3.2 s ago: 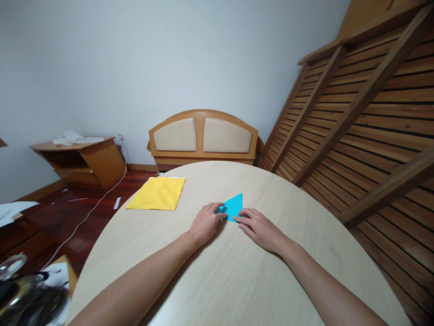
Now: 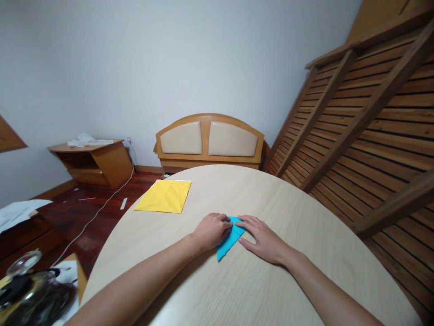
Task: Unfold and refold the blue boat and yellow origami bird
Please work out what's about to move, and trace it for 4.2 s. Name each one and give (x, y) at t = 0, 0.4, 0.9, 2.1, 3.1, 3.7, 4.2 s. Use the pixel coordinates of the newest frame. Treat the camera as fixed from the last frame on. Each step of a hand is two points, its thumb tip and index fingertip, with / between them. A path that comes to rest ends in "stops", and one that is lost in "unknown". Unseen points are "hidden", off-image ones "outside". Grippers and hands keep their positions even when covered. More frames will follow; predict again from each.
blue origami paper: (232, 236) (231, 222) (234, 222) (232, 223) (236, 229) (238, 231) (241, 232)
left hand: (232, 230)/(234, 228) (232, 238)/(234, 219) (230, 231)/(236, 227) (231, 230)/(230, 229) (231, 225)/(234, 217) (229, 224)/(233, 215) (233, 238)/(238, 214)
right hand: (239, 240)/(234, 224) (238, 229)/(234, 221) (241, 231)/(236, 223) (240, 231)/(236, 227) (243, 225)/(238, 223) (246, 222)/(239, 221) (249, 217)/(243, 213)

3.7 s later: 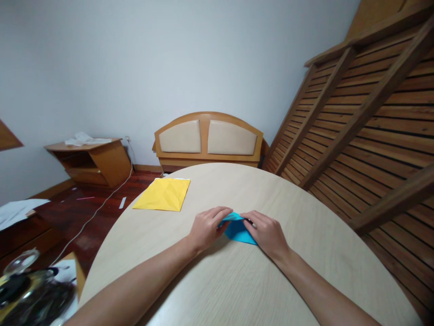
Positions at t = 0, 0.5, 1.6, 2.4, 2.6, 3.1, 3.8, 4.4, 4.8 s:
left hand: (228, 221)/(232, 212) (232, 235)/(237, 211) (222, 224)/(223, 209) (226, 226)/(227, 211) (225, 222)/(225, 207) (232, 236)/(237, 217) (228, 230)/(237, 216) (229, 232)/(237, 222) (228, 234)/(238, 230)
right hand: (246, 219)/(239, 218) (248, 214)/(242, 210) (236, 236)/(231, 220) (232, 241)/(233, 215) (233, 240)/(234, 214) (242, 240)/(238, 216) (247, 240)/(239, 219) (253, 249)/(243, 242) (251, 249)/(238, 230)

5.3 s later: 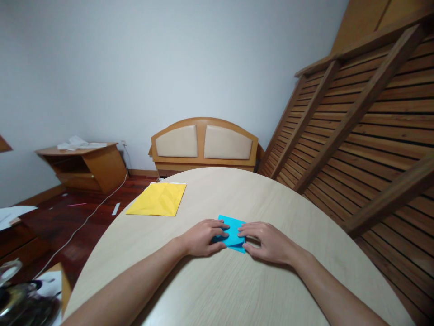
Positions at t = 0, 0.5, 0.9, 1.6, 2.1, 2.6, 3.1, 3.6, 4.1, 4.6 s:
left hand: (225, 247)/(228, 240) (225, 244)/(229, 239) (225, 247)/(227, 240) (226, 244)/(225, 242) (226, 245)/(225, 245) (227, 240)/(225, 243) (224, 228)/(221, 234) (222, 229)/(224, 223) (225, 232)/(231, 226) (226, 237)/(229, 230)
right hand: (245, 247)/(236, 241) (241, 244)/(235, 237) (239, 240)/(236, 240) (238, 240)/(238, 240) (240, 239)/(238, 240) (238, 228)/(241, 235) (236, 219)/(235, 225) (236, 220)/(234, 219) (235, 218)/(234, 222) (234, 220)/(233, 224)

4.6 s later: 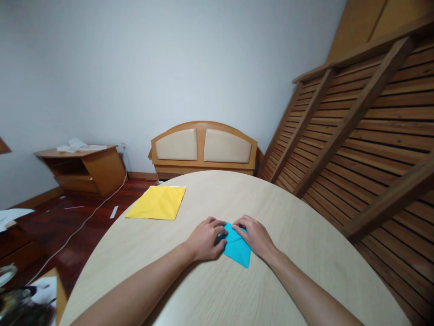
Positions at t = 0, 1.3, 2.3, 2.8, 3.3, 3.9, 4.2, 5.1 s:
blue origami paper: (236, 244) (235, 237) (233, 239) (234, 239) (239, 241) (241, 242) (241, 242) (238, 234)
left hand: (226, 242)/(229, 235) (225, 241)/(230, 230) (224, 239)/(231, 234) (225, 241)/(230, 234) (226, 248)/(230, 235) (231, 254)/(230, 237) (234, 255)/(231, 240) (225, 224)/(224, 227)
right hand: (234, 224)/(233, 229) (235, 249)/(237, 227) (224, 254)/(232, 229) (235, 259)/(227, 242) (244, 227)/(245, 224) (243, 229)/(243, 224) (241, 229)/(242, 220) (239, 229)/(243, 214)

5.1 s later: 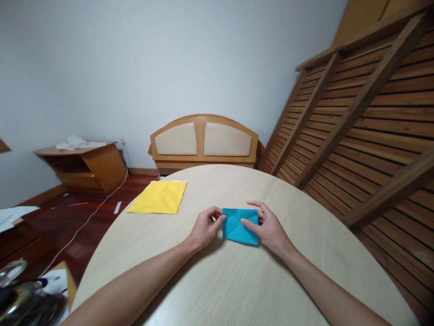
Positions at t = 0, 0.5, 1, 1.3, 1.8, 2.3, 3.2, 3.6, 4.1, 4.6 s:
blue origami paper: (240, 226) (238, 217) (234, 236) (236, 235) (236, 231) (236, 226) stops
left hand: (227, 216)/(226, 219) (226, 215)/(222, 217) (222, 236)/(229, 231) (220, 240)/(231, 236) (226, 241)/(227, 237) (229, 236)/(226, 235) (228, 227)/(227, 231) (226, 225)/(225, 227) (227, 229)/(234, 226) (230, 230)/(237, 228)
right hand: (241, 221)/(244, 206) (242, 222)/(240, 221) (250, 236)/(238, 236) (250, 241)/(236, 238) (240, 252)/(234, 236) (241, 238)/(239, 236) (238, 225)/(244, 232) (237, 223)/(239, 223) (238, 224)/(236, 219) (235, 224)/(231, 219)

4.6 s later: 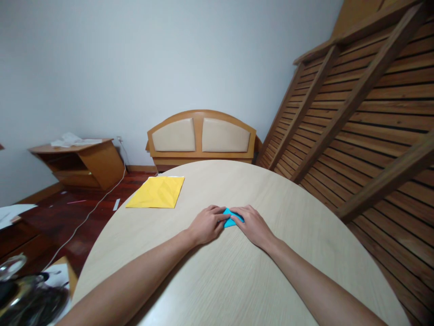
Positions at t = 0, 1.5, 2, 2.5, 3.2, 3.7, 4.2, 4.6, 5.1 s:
left hand: (226, 221)/(233, 219) (226, 221)/(231, 215) (225, 220)/(232, 215) (225, 219)/(231, 216) (226, 222)/(227, 218) (227, 228)/(226, 220) (226, 223)/(225, 221) (227, 227)/(228, 216) (227, 220)/(228, 208)
right hand: (231, 216)/(228, 211) (233, 220)/(231, 220) (230, 217)/(233, 218) (225, 228)/(228, 212) (234, 224)/(230, 219) (234, 224)/(229, 217) (232, 222)/(227, 218) (233, 220)/(232, 221) (237, 212)/(234, 213)

